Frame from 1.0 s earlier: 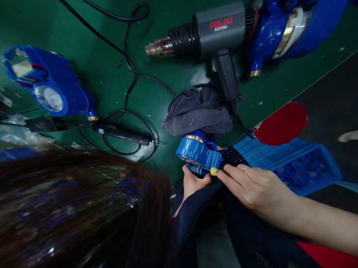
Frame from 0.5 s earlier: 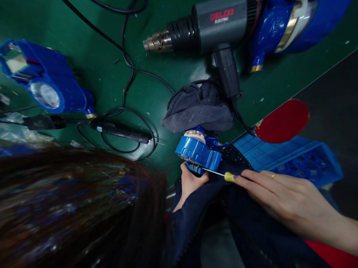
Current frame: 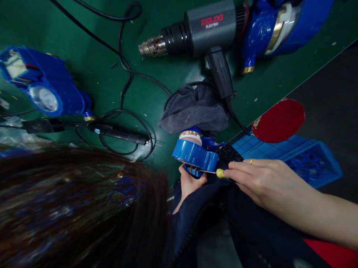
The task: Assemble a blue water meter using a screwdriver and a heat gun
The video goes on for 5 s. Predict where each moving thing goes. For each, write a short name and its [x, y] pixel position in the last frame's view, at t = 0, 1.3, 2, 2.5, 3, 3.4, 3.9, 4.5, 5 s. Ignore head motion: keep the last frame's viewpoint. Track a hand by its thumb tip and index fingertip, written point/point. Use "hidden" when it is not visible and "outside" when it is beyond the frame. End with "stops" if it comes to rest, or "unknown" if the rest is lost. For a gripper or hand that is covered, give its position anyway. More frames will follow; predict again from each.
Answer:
yellow and black screwdriver: [220, 173] [228, 183] [216, 177] [221, 178] [219, 181] [213, 175] [214, 172] [219, 179] [227, 189]
right hand: [240, 175]/[225, 174] [256, 199]/[234, 187] [242, 192]/[221, 180] [252, 191]/[229, 181] [247, 195]/[226, 182] [235, 187]/[218, 178] [242, 182]/[221, 174] [223, 187]/[225, 189] [242, 202]/[236, 187]

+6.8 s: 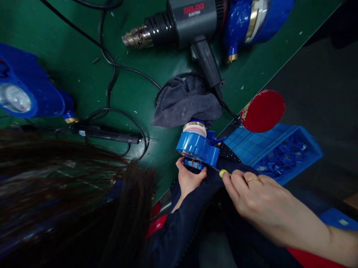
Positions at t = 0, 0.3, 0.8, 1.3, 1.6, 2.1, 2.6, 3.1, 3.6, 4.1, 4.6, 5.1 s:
blue water meter: [197, 147] [196, 147] [195, 144] [193, 144] [195, 144] [195, 144] [195, 143] [194, 145] [196, 145] [194, 146] [191, 145] [185, 141]
yellow and black screwdriver: [223, 173] [220, 171] [223, 171] [220, 172] [222, 172] [225, 173] [226, 169] [226, 173] [224, 175] [223, 175] [226, 169] [230, 165]
left hand: [204, 168]/[185, 158] [203, 167]/[185, 158] [202, 165]/[186, 158] [202, 165]/[185, 156] [202, 166]/[185, 156] [202, 166]/[185, 157] [203, 166]/[185, 157] [202, 167]/[185, 157] [203, 167]/[186, 157] [202, 167]/[185, 157] [201, 165]/[184, 158] [197, 163]/[179, 156]
right hand: [245, 190]/[231, 182] [245, 183]/[223, 171] [229, 181]/[221, 169] [225, 182]/[217, 172] [239, 184]/[225, 170] [250, 183]/[228, 171] [237, 177]/[225, 169] [232, 180]/[223, 174] [250, 189]/[230, 173] [245, 186]/[228, 172] [236, 179]/[224, 168] [243, 177]/[234, 169]

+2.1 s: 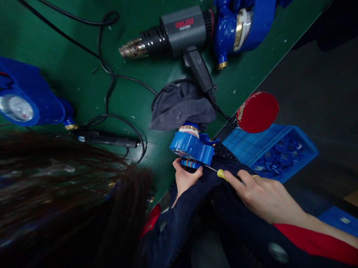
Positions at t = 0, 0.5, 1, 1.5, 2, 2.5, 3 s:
blue water meter: [192, 146] [192, 145] [191, 147] [193, 147] [191, 148] [188, 147] [183, 144]
yellow and black screwdriver: [221, 173] [222, 169] [222, 173] [220, 176] [219, 176] [222, 170] [225, 166]
right hand: [244, 183]/[224, 171] [233, 177]/[221, 169] [228, 180]/[219, 174] [245, 188]/[226, 174] [240, 185]/[223, 173] [232, 179]/[220, 169] [237, 176]/[229, 169]

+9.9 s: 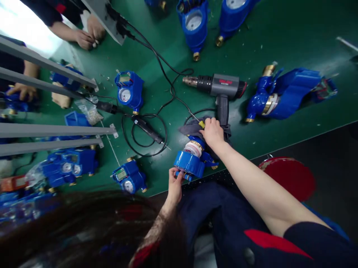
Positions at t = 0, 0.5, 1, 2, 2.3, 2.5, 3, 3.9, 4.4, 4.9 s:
yellow and black screwdriver: [202, 124] [235, 198] [212, 195] [207, 189] [209, 193] [209, 191] [209, 201] [199, 180] [211, 193] [204, 191]
right hand: [200, 131]/[204, 124] [238, 204]/[233, 193] [224, 209]/[216, 195] [212, 191]/[205, 194] [210, 199]/[208, 190] [209, 196]/[202, 191] [212, 207]/[210, 195] [202, 183]/[194, 183] [214, 202]/[212, 192] [209, 200]/[206, 191]

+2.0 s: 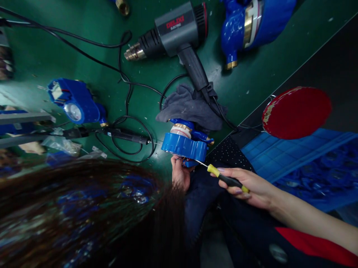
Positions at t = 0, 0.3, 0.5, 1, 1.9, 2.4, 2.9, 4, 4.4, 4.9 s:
yellow and black screwdriver: [213, 170] [217, 172] [216, 171] [219, 182] [200, 166] [218, 173] [212, 173] [211, 168] [209, 165] [197, 163]
right hand: [219, 170]/[214, 175] [221, 178]/[216, 168] [217, 177]/[210, 172] [224, 188]/[219, 175] [203, 169]/[197, 170] [224, 181]/[220, 170] [220, 180]/[214, 171] [216, 173]/[212, 165] [210, 171]/[205, 167] [201, 164]/[197, 167]

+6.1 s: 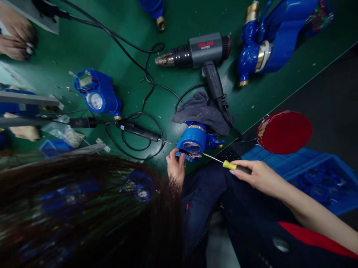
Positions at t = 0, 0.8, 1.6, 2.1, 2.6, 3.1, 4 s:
blue water meter: [194, 140] [195, 135] [192, 133] [194, 139] [194, 138] [189, 145] [181, 141]
yellow and black screwdriver: [229, 165] [194, 146] [189, 140] [189, 131] [187, 115] [185, 123] [175, 114]
left hand: [184, 154]/[179, 150] [194, 153]/[190, 148] [191, 149]/[187, 144] [191, 146]/[193, 145] [188, 157]/[192, 154] [166, 158]/[172, 146] [164, 139]/[168, 137]
right hand: [231, 171]/[228, 167] [196, 151]/[198, 147] [192, 148]/[192, 143] [192, 144]/[193, 139] [191, 129]/[195, 120] [188, 137]/[191, 130] [172, 123]/[176, 126]

